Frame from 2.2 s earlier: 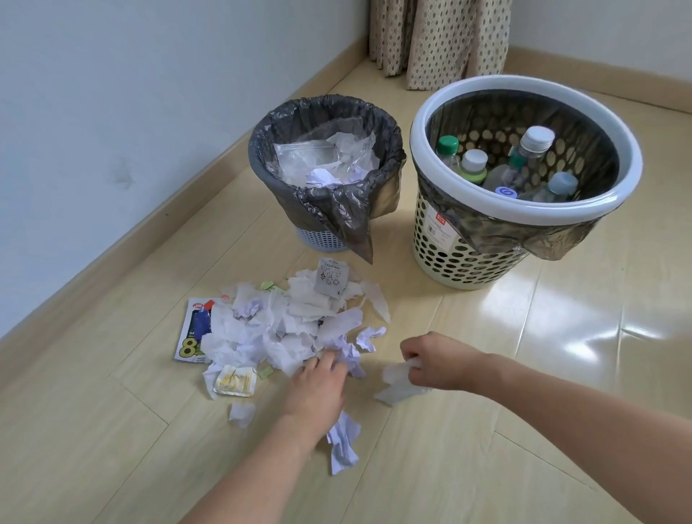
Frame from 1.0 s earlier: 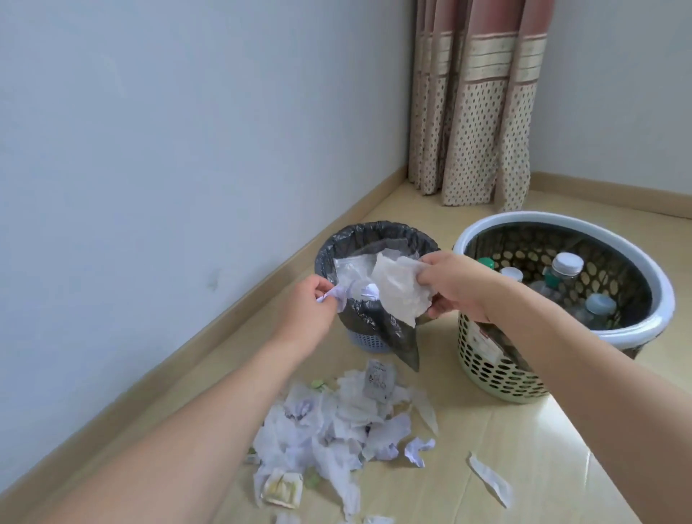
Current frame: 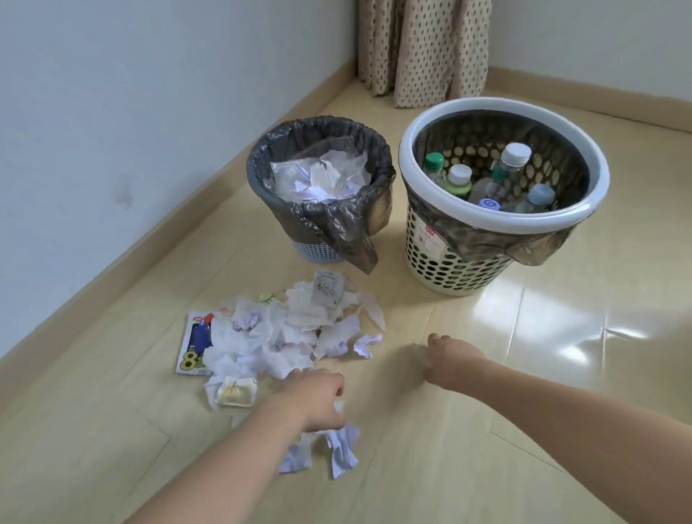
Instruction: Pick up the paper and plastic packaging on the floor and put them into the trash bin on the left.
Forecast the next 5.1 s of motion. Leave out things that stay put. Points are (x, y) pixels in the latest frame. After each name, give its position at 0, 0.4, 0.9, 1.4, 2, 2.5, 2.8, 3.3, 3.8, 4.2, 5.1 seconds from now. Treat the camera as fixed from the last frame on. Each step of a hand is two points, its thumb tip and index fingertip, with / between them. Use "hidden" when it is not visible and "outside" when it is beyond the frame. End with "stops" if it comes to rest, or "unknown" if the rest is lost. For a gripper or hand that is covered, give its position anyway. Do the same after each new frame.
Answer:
thin white tissue strip: (414, 361) (406, 366) (387, 332) (351, 252) hidden hidden hidden hidden hidden hidden hidden
folded lavender paper scrap: (343, 448) (348, 457) (342, 367) (300, 249) hidden hidden hidden hidden hidden hidden hidden
creased white tissue scrap: hidden hidden (337, 424) (337, 424) (337, 424) (342, 424) (331, 421) (283, 252) (284, 172) hidden hidden
flat lavender paper scrap: hidden hidden hidden (346, 372) (346, 372) (346, 372) (344, 375) (325, 302) (352, 175) hidden hidden
twisted lavender paper scrap: (367, 345) (367, 345) (367, 345) (367, 345) (367, 345) (367, 345) (367, 345) (367, 345) (367, 345) (361, 340) (357, 360)
pointed lavender paper scrap: (293, 459) (293, 459) (293, 459) (293, 459) (293, 459) (293, 459) (293, 459) (293, 459) (293, 459) (293, 459) (306, 421)
left hand: (340, 415)/(340, 392) (346, 453)/(356, 425) (338, 364)/(342, 358) (296, 251)/(293, 272) (262, 242)/(278, 233) (337, 429)/(323, 403) (317, 409)/(319, 412) (277, 262)/(277, 258) (263, 176)/(270, 166) (291, 406)/(297, 394) (301, 413)/(301, 413)
right hand: (432, 366)/(430, 351) (419, 365)/(420, 367) (404, 336)/(400, 340) (373, 260)/(367, 263) (363, 186)/(345, 186) (350, 375)/(349, 354) (352, 375)/(350, 357) (326, 312)/(346, 312) (356, 178)/(350, 165) (357, 343)/(361, 326) (352, 356)/(367, 356)

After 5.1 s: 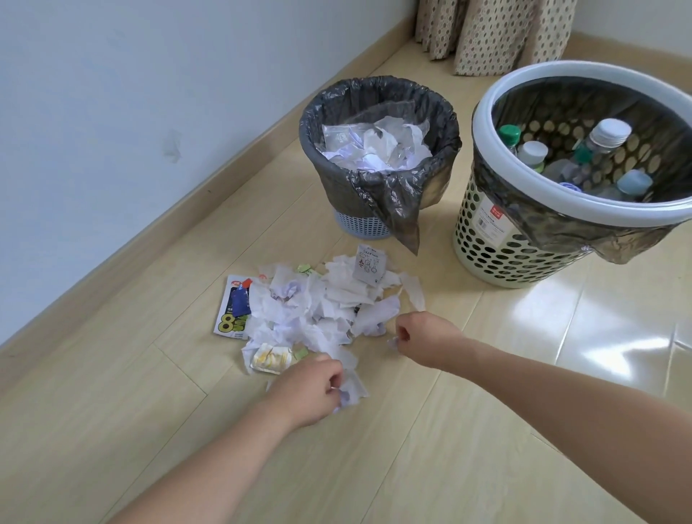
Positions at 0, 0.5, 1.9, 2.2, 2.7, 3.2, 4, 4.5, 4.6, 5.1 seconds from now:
twisted lavender paper scrap: (394, 341) (395, 224) hidden hidden hidden hidden hidden hidden hidden hidden
pointed lavender paper scrap: (343, 397) (340, 236) hidden hidden hidden hidden hidden hidden hidden hidden
small white tissue scrap: hidden (347, 416) (342, 406) (327, 386) (319, 337) (332, 213) hidden hidden hidden hidden
curled lavender paper scrap: hidden (370, 326) (370, 326) (362, 321) (395, 334) (406, 332) (396, 125) stops
ragged white tissue scrap: hidden (359, 376) (359, 376) (359, 376) (359, 376) (359, 376) (359, 376) (373, 382) (372, 380) (359, 300)
left hand: (336, 387)/(336, 387) (326, 230)/(327, 231) (337, 389)/(329, 404) (320, 373)/(307, 392) (314, 324)/(297, 342) (320, 213)/(326, 222) (323, 203)/(339, 195) (362, 377)/(364, 363) (363, 373)/(358, 369) (344, 305)/(347, 307)
right hand: (391, 337)/(408, 339) (399, 223)/(403, 227) (364, 334)/(375, 323) (378, 325)/(375, 317) (396, 315)/(396, 318) (411, 324)/(411, 321) (418, 186)/(408, 176) (418, 315)/(427, 292) (417, 305)/(425, 299) (427, 301)/(430, 308)

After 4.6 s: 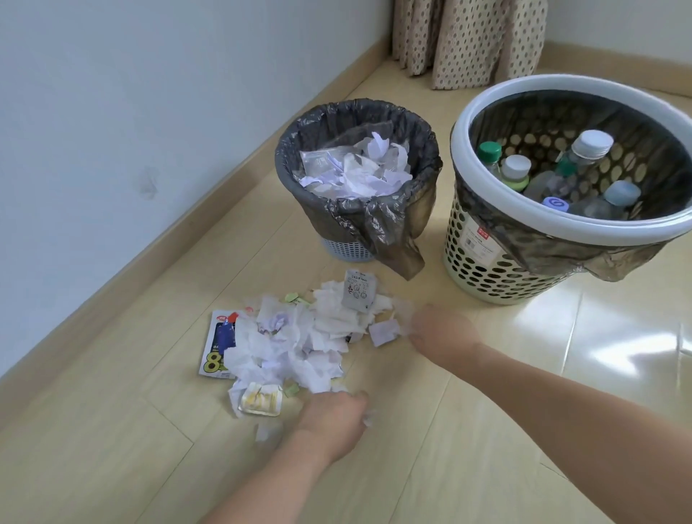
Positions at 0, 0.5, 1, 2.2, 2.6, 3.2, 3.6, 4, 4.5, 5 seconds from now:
black and white snack packet: (215, 351) (215, 351) (215, 351) (215, 351) (215, 351) (215, 351) (215, 351) (214, 349) (182, 367) (150, 339)
small dark blue wrapper: (225, 337) (225, 337) (225, 337) (225, 337) (225, 337) (225, 337) (225, 337) (225, 337) (208, 337) (221, 292)
ragged white tissue scrap: (368, 417) (346, 335) (327, 136) hidden hidden hidden hidden hidden hidden hidden
thin white tissue piece: (404, 316) (419, 338) (376, 143) hidden hidden hidden hidden hidden hidden hidden
small white tissue scrap: hidden (342, 401) (342, 401) (357, 346) (304, 126) hidden hidden hidden hidden hidden
narrow white tissue strip: (406, 322) (406, 322) (406, 322) (408, 327) (380, 148) hidden hidden hidden hidden hidden
left hand: (358, 409)/(354, 404) (332, 340)/(335, 343) (308, 151)/(318, 149) (350, 343)/(353, 350) (299, 131)/(305, 138) (229, 211)/(243, 206) (224, 338)/(212, 319) (220, 326)/(193, 331) (189, 339)/(174, 341) (140, 317)/(133, 318)
right hand: (411, 330)/(419, 323) (419, 330)/(423, 337) (399, 152)/(387, 166) (415, 328)/(423, 338) (388, 152)/(403, 177) (315, 195)/(309, 191) (240, 319)/(248, 303) (235, 320)/(244, 319) (206, 331)/(211, 330) (218, 281)/(224, 286)

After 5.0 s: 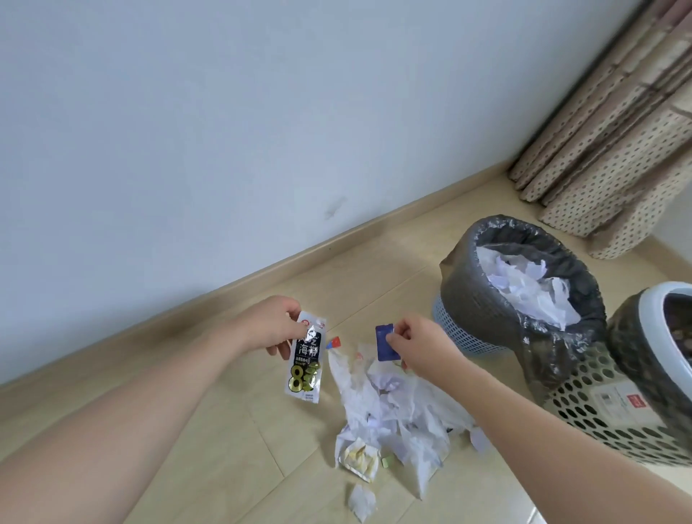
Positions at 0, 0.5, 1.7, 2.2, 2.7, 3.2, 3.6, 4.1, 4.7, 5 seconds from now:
black and white snack packet: (307, 358) (562, 230) (494, 261) stops
small dark blue wrapper: (387, 342) (586, 274) hidden (511, 279) (511, 279) (511, 279) hidden hidden hidden hidden
red and blue wrapper corner: (333, 344) (333, 344) (333, 344) (338, 336) (333, 324) (323, 356) (435, 295) (553, 263) hidden hidden
tapered white tissue piece: (341, 371) (341, 371) (341, 371) (341, 371) (358, 344) (374, 342) (502, 310) (554, 282) (542, 281) (542, 281)
left hand: (302, 331)/(295, 329) (549, 199)/(561, 187) (438, 241)/(439, 236) (341, 332)/(329, 328) (324, 323)/(323, 326) (315, 356)/(315, 359) (427, 302)/(425, 304) (535, 264)/(542, 263) (445, 344)/(453, 354) (474, 382)/(471, 379)
right hand: (394, 333)/(396, 341) (617, 270)/(605, 276) (541, 304)/(525, 275) (391, 342)/(389, 330) (363, 340)/(362, 335) (383, 332)/(378, 335) (512, 294)/(506, 296) (592, 298)/(583, 297) (565, 390)/(544, 390) (516, 437)/(514, 427)

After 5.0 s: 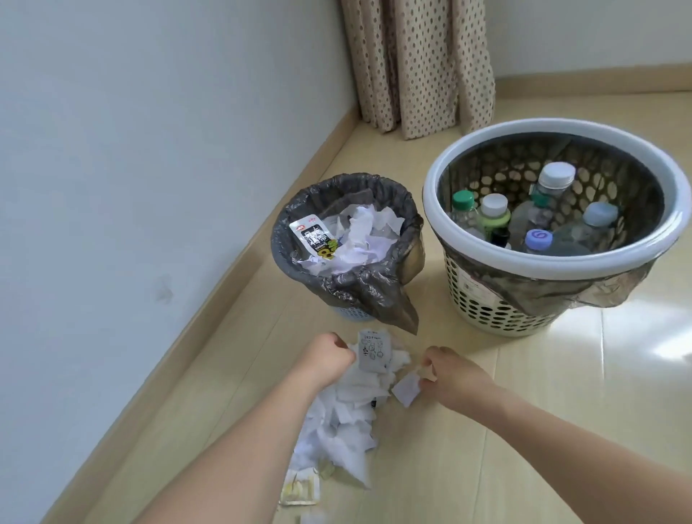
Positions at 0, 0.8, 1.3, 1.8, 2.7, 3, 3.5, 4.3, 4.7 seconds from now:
printed white sachet: (374, 351) (367, 355) (313, 335) (325, 236) (326, 247) (326, 247) hidden hidden hidden
square lavender paper scrap: (407, 389) (417, 393) (405, 387) (363, 224) hidden hidden hidden hidden hidden
crumpled white tissue piece: hidden hidden hidden (295, 388) (297, 391) (291, 394) (275, 256) (316, 248) (322, 248)
long white tissue piece: hidden hidden (372, 364) (372, 364) (382, 367) (364, 374) (374, 299) (341, 236) (336, 236)
left hand: (350, 356)/(345, 356) (354, 357)/(351, 370) (287, 337)/(287, 344) (305, 222)/(306, 228) (280, 390)/(285, 385) (263, 381)/(267, 384) (247, 255)/(251, 251) (277, 241)/(297, 237) (249, 286)/(265, 275)
right hand: (421, 376)/(423, 365) (429, 390)/(437, 402) (412, 380)/(417, 384) (369, 230)/(368, 232) (409, 394)/(415, 402) (400, 372)/(413, 380) (344, 218)/(348, 227) (369, 227)/(368, 234) (356, 212)/(355, 213)

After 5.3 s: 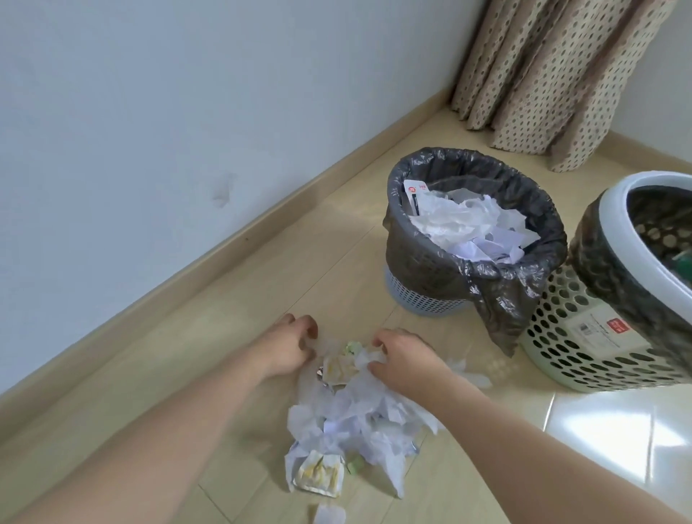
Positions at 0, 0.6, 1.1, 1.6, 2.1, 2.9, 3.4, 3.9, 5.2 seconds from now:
clear wrapper with red logo: (313, 351) (317, 340) (318, 340) (319, 343) (327, 227) (430, 211) (430, 211) (430, 211) hidden
tiny white paper scrap: (407, 343) (407, 343) (407, 343) (398, 338) (436, 238) hidden hidden hidden hidden
yellowish clear wrapper: (338, 370) (338, 370) (338, 370) (338, 370) (338, 370) (338, 370) (342, 368) (342, 323) (461, 227)
small white tissue scrap: hidden (370, 359) (370, 359) (370, 359) (370, 359) (370, 359) (367, 358) (398, 311) hidden
left hand: (311, 349)/(313, 336) (299, 343)/(304, 342) (299, 345)/(302, 343) (300, 346)/(304, 345) (325, 232)/(314, 245) (322, 322)/(330, 320) (330, 365)/(327, 362) (339, 315)/(340, 311) (295, 425)/(294, 415)
right hand: (370, 358)/(373, 339) (383, 337)/(383, 339) (413, 340)/(419, 329) (404, 334)/(407, 333) (446, 237)/(459, 248) (394, 335)/(383, 326) (375, 346)/(379, 359) (399, 295)/(407, 305) (354, 347)/(353, 333)

